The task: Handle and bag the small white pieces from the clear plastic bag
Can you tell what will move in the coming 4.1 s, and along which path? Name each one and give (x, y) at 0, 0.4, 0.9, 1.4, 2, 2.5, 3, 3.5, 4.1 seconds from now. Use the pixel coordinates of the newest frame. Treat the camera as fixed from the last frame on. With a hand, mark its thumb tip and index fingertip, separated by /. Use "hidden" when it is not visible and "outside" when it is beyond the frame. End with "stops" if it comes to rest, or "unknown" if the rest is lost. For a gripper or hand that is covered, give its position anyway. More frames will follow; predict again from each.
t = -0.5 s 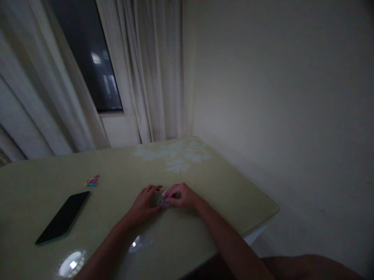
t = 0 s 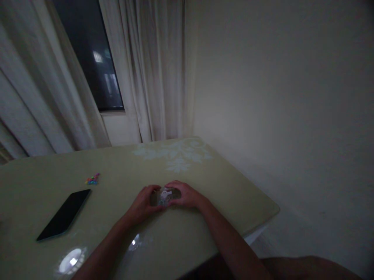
clear plastic lid with white patch: (166, 193) (166, 193) (167, 189) (181, 181) (194, 173) stops
small clear plastic box: (164, 200) (163, 200) (162, 198) (149, 184) (142, 183) (136, 183) (141, 184) (145, 185) (145, 185)
pile of colored paper clips: hidden hidden hidden hidden hidden (152, 197) (156, 195) (158, 195) (157, 190)
left hand: (162, 205)/(161, 189) (163, 205)/(161, 189) (162, 203)/(158, 184) (148, 190)/(149, 175) (147, 191)/(159, 178) (143, 185)/(133, 172) unknown
right hand: (168, 208)/(164, 187) (168, 208)/(163, 187) (167, 202)/(165, 182) (183, 178)/(185, 168) (156, 196)/(159, 184) (148, 206)/(148, 192) (159, 203)/(161, 186) (161, 195)/(158, 191) (164, 187)/(158, 183)

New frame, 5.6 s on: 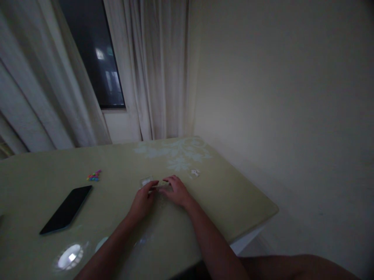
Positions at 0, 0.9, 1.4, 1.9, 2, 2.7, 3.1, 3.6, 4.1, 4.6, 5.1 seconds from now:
left hand: (155, 190)/(159, 183) (158, 188)/(162, 187) (155, 200)/(157, 190) (152, 235)/(157, 222) (151, 231)/(156, 222) (157, 196)/(159, 188) (159, 190)/(161, 192) (156, 188)/(160, 184) (154, 191)/(158, 188) (148, 187)/(149, 188) (149, 190)/(151, 191)
right hand: (161, 191)/(162, 180) (165, 186)/(160, 185) (163, 187)/(158, 182) (166, 184)/(162, 182) (166, 184)/(162, 182) (162, 198)/(162, 185) (162, 191)/(160, 191) (164, 185)/(160, 185) (164, 184)/(160, 183) outside/(128, 279) (146, 214)/(146, 212)

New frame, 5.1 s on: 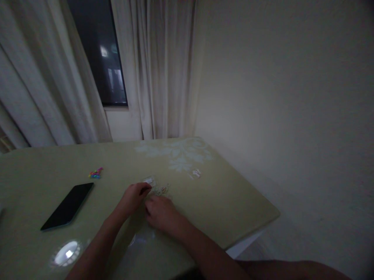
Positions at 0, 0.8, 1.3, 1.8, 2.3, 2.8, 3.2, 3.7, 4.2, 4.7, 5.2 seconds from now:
left hand: (150, 190)/(152, 191) (162, 192)/(165, 191) (159, 192)/(163, 190) (162, 196)/(165, 198) (159, 197)/(162, 199) (160, 190)/(159, 190) (158, 186)/(158, 185) (157, 186)/(158, 184) (155, 182)/(153, 177) (151, 179)/(151, 177) (155, 179)/(149, 181)
right hand: (147, 213)/(147, 211) (167, 188)/(164, 187) (176, 182)/(174, 181) (169, 191)/(168, 189) (171, 183)/(170, 185) (173, 180)/(171, 181) (169, 182)/(168, 180) (169, 185)/(167, 183) (170, 188)/(167, 188) (161, 190)/(162, 190) (161, 196)/(163, 195)

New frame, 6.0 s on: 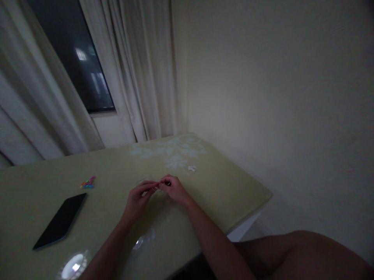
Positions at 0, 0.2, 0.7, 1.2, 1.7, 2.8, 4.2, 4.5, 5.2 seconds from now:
bunch of yellow paper clips: (157, 187) (156, 186) (153, 185) (154, 187) (151, 184) (155, 187) (156, 188) (158, 185) (146, 180)
left hand: (156, 187)/(158, 185) (154, 185)/(155, 183) (154, 185)/(153, 185) (154, 187)/(156, 182) (152, 183)/(152, 180) (157, 187)/(158, 184) (159, 186)/(158, 185) (159, 186)/(158, 182) (148, 178)/(148, 180)
right hand: (158, 183)/(159, 185) (168, 176)/(167, 177) (165, 188)/(165, 189) (165, 189)/(165, 187) (161, 189)/(163, 187) (158, 182)/(158, 185) (165, 176)/(165, 180) (161, 180)/(162, 183) (172, 181)/(169, 177)

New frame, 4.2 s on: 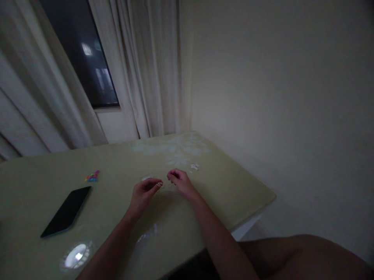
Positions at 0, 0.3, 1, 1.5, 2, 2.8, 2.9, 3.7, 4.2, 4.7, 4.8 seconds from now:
bunch of yellow paper clips: (160, 184) (162, 181) (149, 177) (150, 178) (151, 178) (150, 178) (150, 177) (146, 182) (152, 187) stops
left hand: (162, 183)/(161, 182) (163, 183)/(161, 179) (152, 175)/(151, 177) (152, 176)/(152, 177) (153, 176)/(153, 177) (153, 176)/(152, 177) (153, 176)/(152, 177) (150, 180)/(149, 182) (154, 186)/(155, 187) stops
right hand: (168, 174)/(168, 177) (164, 177)/(165, 180) (174, 178)/(171, 175) (178, 176)/(175, 177) (175, 178)/(174, 175) (192, 167)/(188, 166) (192, 168)/(187, 166) (176, 179)/(171, 178) (161, 193)/(158, 188) (163, 191)/(162, 189) (163, 191)/(163, 189)

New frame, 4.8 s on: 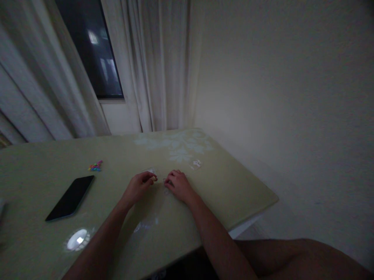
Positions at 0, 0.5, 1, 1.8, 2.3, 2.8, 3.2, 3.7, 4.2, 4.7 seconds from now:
bunch of yellow paper clips: (154, 180) (154, 178) (158, 176) (162, 177) (162, 176) (163, 175) (164, 176) (163, 176) (161, 176) (141, 165)
left hand: (155, 178)/(157, 180) (156, 177)/(157, 178) (161, 177)/(162, 177) (162, 178)/(161, 176) (164, 176)/(163, 174) (164, 176)/(164, 173) (164, 177)/(165, 174) (164, 177)/(164, 177) (163, 177)/(162, 180) (142, 164)/(142, 166)
right hand: (164, 185)/(164, 183) (167, 183)/(168, 183) (168, 171)/(168, 175) (157, 180)/(163, 176) (162, 177)/(162, 177) (162, 177)/(161, 177) (162, 177)/(163, 178) (162, 177)/(163, 178) (163, 176)/(162, 178) (173, 167)/(169, 167)

